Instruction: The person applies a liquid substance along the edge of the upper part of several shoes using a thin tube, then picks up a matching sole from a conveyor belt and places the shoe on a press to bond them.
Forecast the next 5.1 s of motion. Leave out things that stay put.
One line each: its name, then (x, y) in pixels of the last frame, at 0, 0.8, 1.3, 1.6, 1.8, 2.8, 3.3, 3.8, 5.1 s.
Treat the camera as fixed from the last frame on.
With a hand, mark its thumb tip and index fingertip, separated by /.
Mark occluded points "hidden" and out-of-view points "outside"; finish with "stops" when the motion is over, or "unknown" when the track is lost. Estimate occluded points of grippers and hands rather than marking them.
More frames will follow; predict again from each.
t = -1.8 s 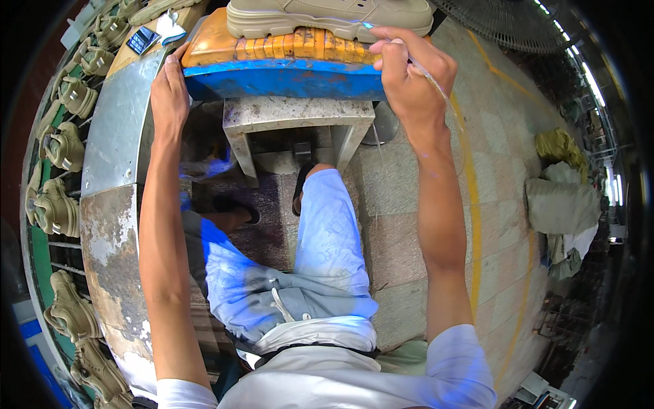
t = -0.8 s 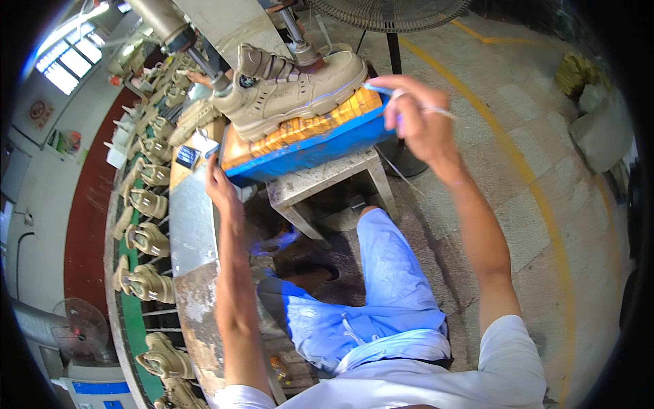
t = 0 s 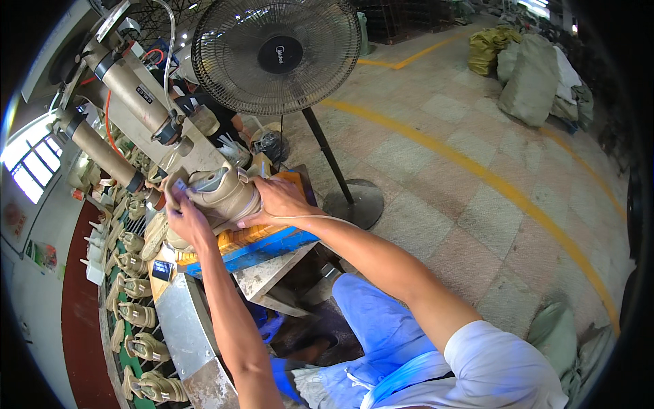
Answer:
thin blue-tipped applicator with tube: hidden hidden hidden hidden (210, 284) (239, 274) (231, 300) (247, 380) hidden
beige shoe upper: (213, 199) outside outside (175, 405) stops
beige rubber sole: (220, 227) (221, 216) (220, 214) (225, 255) (252, 304) outside stops
beige shoe upper: hidden outside outside outside outside outside outside outside (219, 207)
beige rubber sole: hidden hidden outside outside outside outside outside outside (241, 226)
left hand: (175, 188)/(178, 187) outside outside (190, 402)/outside (208, 394)/(210, 381) outside outside outside (176, 256)/(169, 237)
right hand: (241, 227)/(255, 184) (257, 204)/(259, 174) (260, 198)/(264, 165) (259, 231)/(245, 187) (244, 321)/(217, 276) (252, 294)/(239, 287) (246, 320)/(235, 315) (279, 404)/(249, 394) (258, 220)/(253, 183)

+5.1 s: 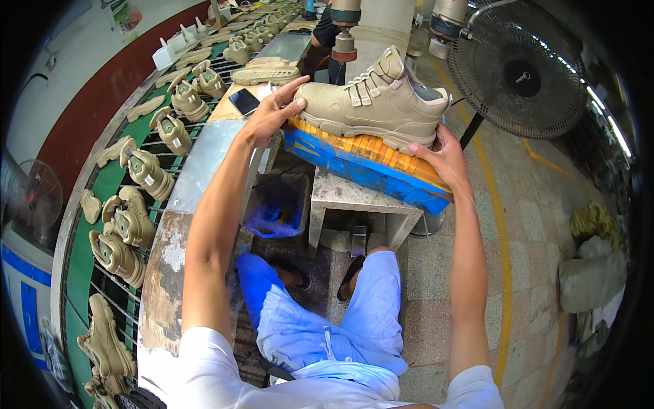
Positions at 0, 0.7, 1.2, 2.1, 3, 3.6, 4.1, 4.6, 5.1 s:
thin blue-tipped applicator with tube: hidden hidden (469, 185) (433, 229) (398, 238) (372, 166) (402, 173) (407, 193) (378, 170)
orange and blue turntable: (366, 164) (366, 164) (373, 170) (373, 191) (348, 209) (358, 177) (359, 174) (364, 193) (358, 176)
beige shoe upper: (373, 102) (370, 102) (365, 111) (400, 149) (355, 165) (355, 128) (355, 127) (382, 127) (379, 120)
beige rubber sole: (366, 133) (360, 130) (365, 137) (389, 171) (340, 184) (349, 140) (353, 137) (378, 162) (377, 144)
left hand: (305, 97)/(308, 78) (313, 119)/(316, 84) (326, 142)/(311, 109) (424, 251)/(430, 224) (328, 229)/(341, 211) (306, 159)/(274, 134) (316, 164)/(274, 125) (348, 228)/(349, 218) (281, 163)/(277, 151)
right hand: (408, 146)/(422, 118) (407, 143)/(423, 113) (475, 188)/(470, 175) (434, 222)/(421, 206) (388, 227)/(378, 213) (364, 160)/(351, 148) (396, 165)/(388, 152) (405, 186)/(392, 175) (370, 164)/(361, 152)

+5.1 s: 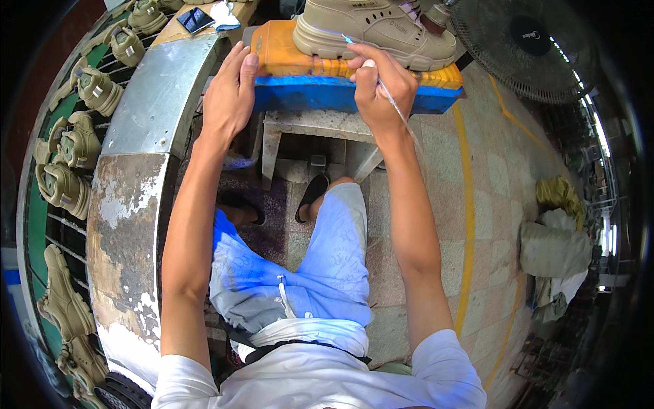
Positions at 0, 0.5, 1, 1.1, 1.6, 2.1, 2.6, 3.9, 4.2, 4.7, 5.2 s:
thin blue-tipped applicator with tube: (372, 72) (404, 84) (427, 83) (428, 83) (452, 115) (410, 74) (379, 49) hidden hidden hidden hidden
orange and blue turntable: (342, 79) (354, 82) (348, 79) (349, 77) (351, 86) (326, 73) (408, 125) (226, 112) stops
beige shoe upper: (376, 26) (374, 34) (373, 32) (371, 33) (363, 35) (297, 18) (331, 11) (92, 289) (63, 244) (53, 223) (55, 215)
beige rubber sole: (368, 52) (369, 54) (367, 54) (366, 55) (355, 63) (304, 45) hidden (309, 30) (337, 33) (316, 43) (78, 159)
left hand: (247, 56)/(244, 48) (235, 42)/(243, 36) (233, 40)/(245, 36) (234, 37)/(245, 34) (240, 24)/(252, 24) (222, 54)/(229, 40) (295, 21)/(287, 4) (111, 317)/(86, 309) (82, 257)/(60, 263) (68, 231)/(49, 245) (48, 234)/(55, 214)
right hand: (363, 63)/(353, 48) (396, 74)/(386, 59) (425, 74)/(412, 62) (425, 75)/(412, 64) (450, 104)/(437, 92) (430, 90)/(427, 59) (309, 62)/(368, 44) (357, 71)/(397, 50) (387, 67)/(409, 52) (383, 78)/(403, 47) (227, 153)/(234, 84)

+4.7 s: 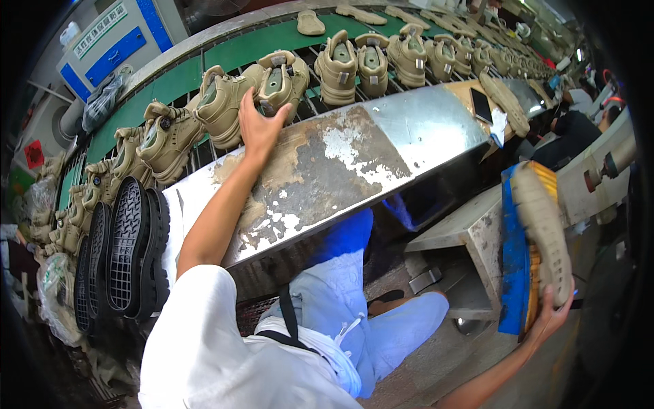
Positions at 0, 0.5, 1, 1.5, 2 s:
thin blue-tipped applicator with tube: hidden hidden (538, 265) (508, 246) hidden
beige rubber sole: (544, 233) (384, 102) (247, 37) stops
left hand: (292, 108)/(261, 88) (292, 89)/(309, 89) (249, 91)/(245, 80) (165, 140)/(141, 146) (191, 132)/(171, 130)
right hand: (548, 286)/(567, 276) (489, 254)/(514, 221) (512, 272)/(520, 253) (483, 260)/(485, 240) (467, 265)/(467, 247)

